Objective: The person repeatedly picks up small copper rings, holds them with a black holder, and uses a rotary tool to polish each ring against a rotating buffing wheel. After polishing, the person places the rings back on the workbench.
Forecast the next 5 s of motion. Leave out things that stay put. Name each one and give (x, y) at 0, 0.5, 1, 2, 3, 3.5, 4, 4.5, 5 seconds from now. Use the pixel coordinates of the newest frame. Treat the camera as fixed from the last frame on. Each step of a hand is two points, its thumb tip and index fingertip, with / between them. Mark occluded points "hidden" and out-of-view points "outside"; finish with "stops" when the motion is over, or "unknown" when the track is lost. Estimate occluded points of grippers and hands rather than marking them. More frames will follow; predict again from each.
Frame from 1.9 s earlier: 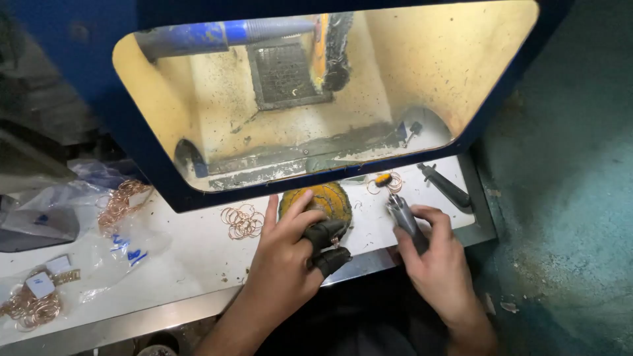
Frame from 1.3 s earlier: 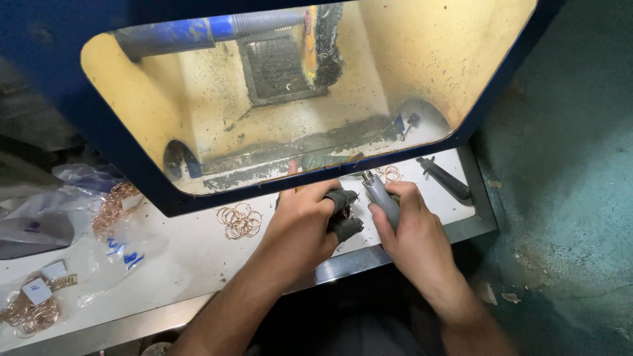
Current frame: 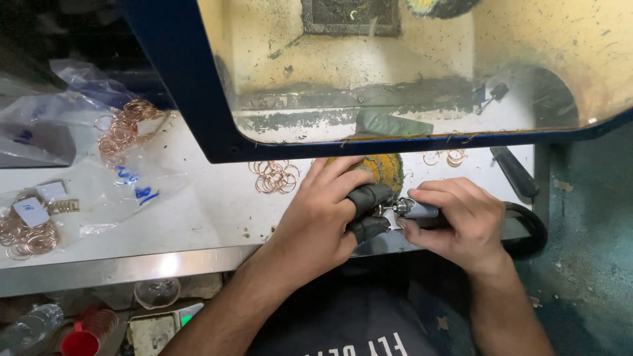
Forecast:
left hand: (343, 220)/(360, 208) (347, 221)/(369, 199) (344, 221)/(363, 205) (344, 222)/(366, 200) (339, 227)/(359, 208) (340, 228)/(360, 205) (344, 225)/(358, 212) (341, 223)/(372, 199) (345, 224)/(358, 209)

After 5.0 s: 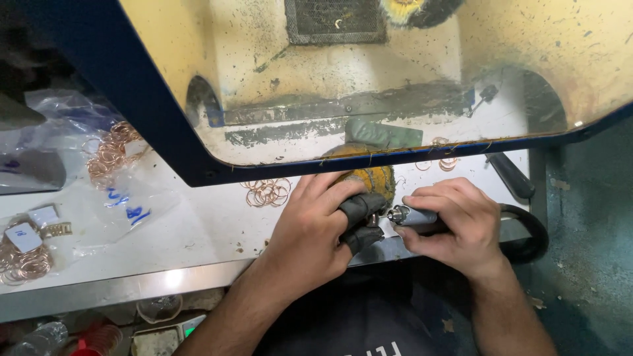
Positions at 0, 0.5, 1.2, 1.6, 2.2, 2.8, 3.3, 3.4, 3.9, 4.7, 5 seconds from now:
grey rotary tool with small yellow buff: (416, 217) (415, 217) (415, 217) (415, 217) (416, 215) (416, 216) (464, 207) (463, 206) (463, 205) (369, 313) (242, 290)
left hand: (335, 235)/(348, 219) (342, 232)/(365, 208) (335, 234)/(355, 213) (333, 237)/(355, 214) (334, 238)/(359, 211) (333, 238)/(358, 213) (338, 241)/(344, 233) (347, 234)/(361, 213) (331, 239)/(333, 223) (256, 243)/(230, 213) (252, 241)/(230, 208)
right hand: (395, 221)/(411, 200) (396, 221)/(408, 199) (394, 221)/(408, 199) (394, 222)/(407, 200) (394, 220)/(408, 198) (395, 220)/(409, 199) (441, 207)/(472, 193) (441, 208)/(470, 193) (445, 202)/(471, 193) (364, 332)/(366, 295) (243, 305)/(236, 278)

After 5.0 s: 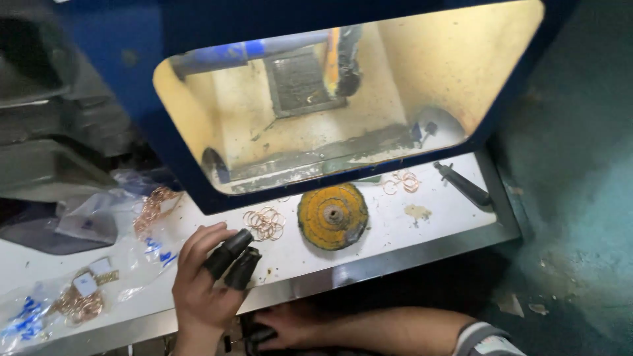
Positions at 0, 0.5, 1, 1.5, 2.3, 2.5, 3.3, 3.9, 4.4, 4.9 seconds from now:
small copper hoop rings: hidden (408, 182) (387, 186) (345, 232) (344, 236) (341, 237) (339, 236) hidden hidden hidden
left hand: (253, 262)/(235, 238) (255, 261)/(241, 238) (256, 261)/(247, 240) (255, 257)/(244, 236) (257, 259)/(246, 237) (258, 258)/(247, 238) (260, 258)/(245, 237) (251, 254)/(241, 236) (294, 340)/(288, 329) (275, 307)/(264, 312)
right hand: (260, 350)/(253, 325) (341, 340)/(327, 324) (395, 191)/(391, 183) (361, 234)/(357, 225) (359, 243)/(360, 226) (357, 242)/(354, 233) (372, 234)/(353, 236) (389, 285)/(393, 283) (373, 323)/(372, 316) (343, 282)/(360, 292)

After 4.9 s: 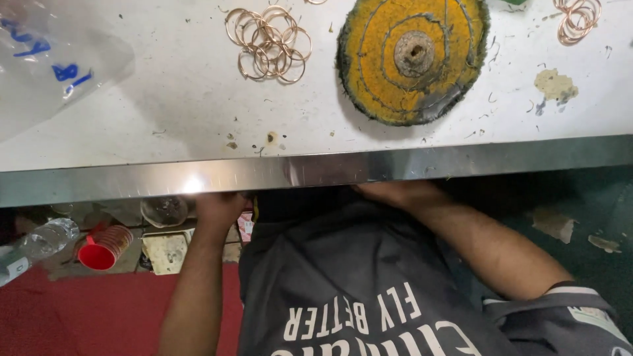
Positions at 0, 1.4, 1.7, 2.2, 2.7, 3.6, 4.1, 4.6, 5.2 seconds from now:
small copper hoop rings: hidden (444, 95) (443, 93) (437, 120) (439, 120) (430, 119) stops
small copper hoop ring: (577, 24) (577, 24) (577, 24) (577, 24) (577, 24) (578, 33) (460, 81) (462, 90) (434, 111)
left hand: (267, 178)/(254, 181) (331, 201)/(328, 187) (350, 246)/(360, 211) (404, 155)/(426, 84) (442, 137)/(426, 94) (411, 140)/(408, 110) (405, 142)/(416, 93) (400, 139)/(416, 94) (414, 132)/(413, 100)
right hand: (361, 166)/(372, 177) (463, 97)/(481, 76) (461, 96)/(472, 76) (440, 127)/(477, 109) (584, 56)/(591, 41) (573, 49)/(585, 37) (478, 88)/(481, 75) (452, 90)/(471, 58) (431, 112)/(472, 71)

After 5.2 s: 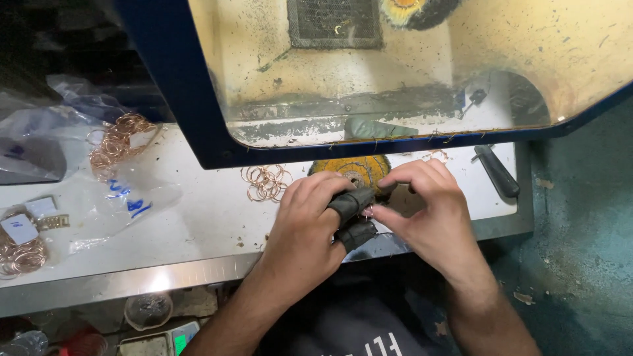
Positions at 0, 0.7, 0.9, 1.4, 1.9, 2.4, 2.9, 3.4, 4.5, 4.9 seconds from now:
left hand: (357, 225)/(352, 206) (340, 231)/(349, 211) (337, 232)/(350, 210) (337, 229)/(352, 210) (336, 227)/(353, 210) (337, 237)/(346, 219) (336, 238)/(348, 218) (337, 233)/(350, 216) (337, 230)/(348, 218) (342, 226)/(357, 207)
right hand: (367, 210)/(383, 188) (370, 212)/(392, 195) (381, 220)/(382, 212) (370, 221)/(370, 223) (369, 219)/(371, 222) (388, 221)/(374, 214) (397, 223)/(378, 211) (413, 219)/(376, 212) (403, 214)/(374, 212) (410, 216)/(380, 213)

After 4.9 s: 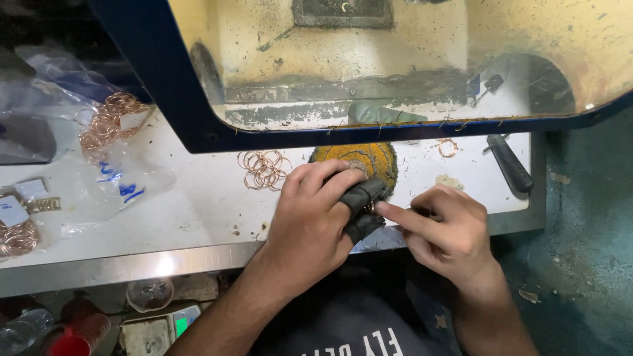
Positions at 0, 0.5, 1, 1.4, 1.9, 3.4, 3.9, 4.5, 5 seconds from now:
grey rotary tool with small yellow buff: hidden hidden hidden (459, 247) (430, 173) (415, 209) stops
left hand: (344, 217)/(360, 197) (336, 230)/(347, 216) (336, 231)/(350, 210) (346, 226)/(354, 207) (354, 223)/(357, 206) (336, 228)/(356, 211) stops
right hand: (415, 208)/(385, 205) (313, 310)/(307, 295) (295, 301)/(298, 285) (450, 266)/(471, 239) (418, 187)/(439, 158) (396, 216)/(410, 195) stops

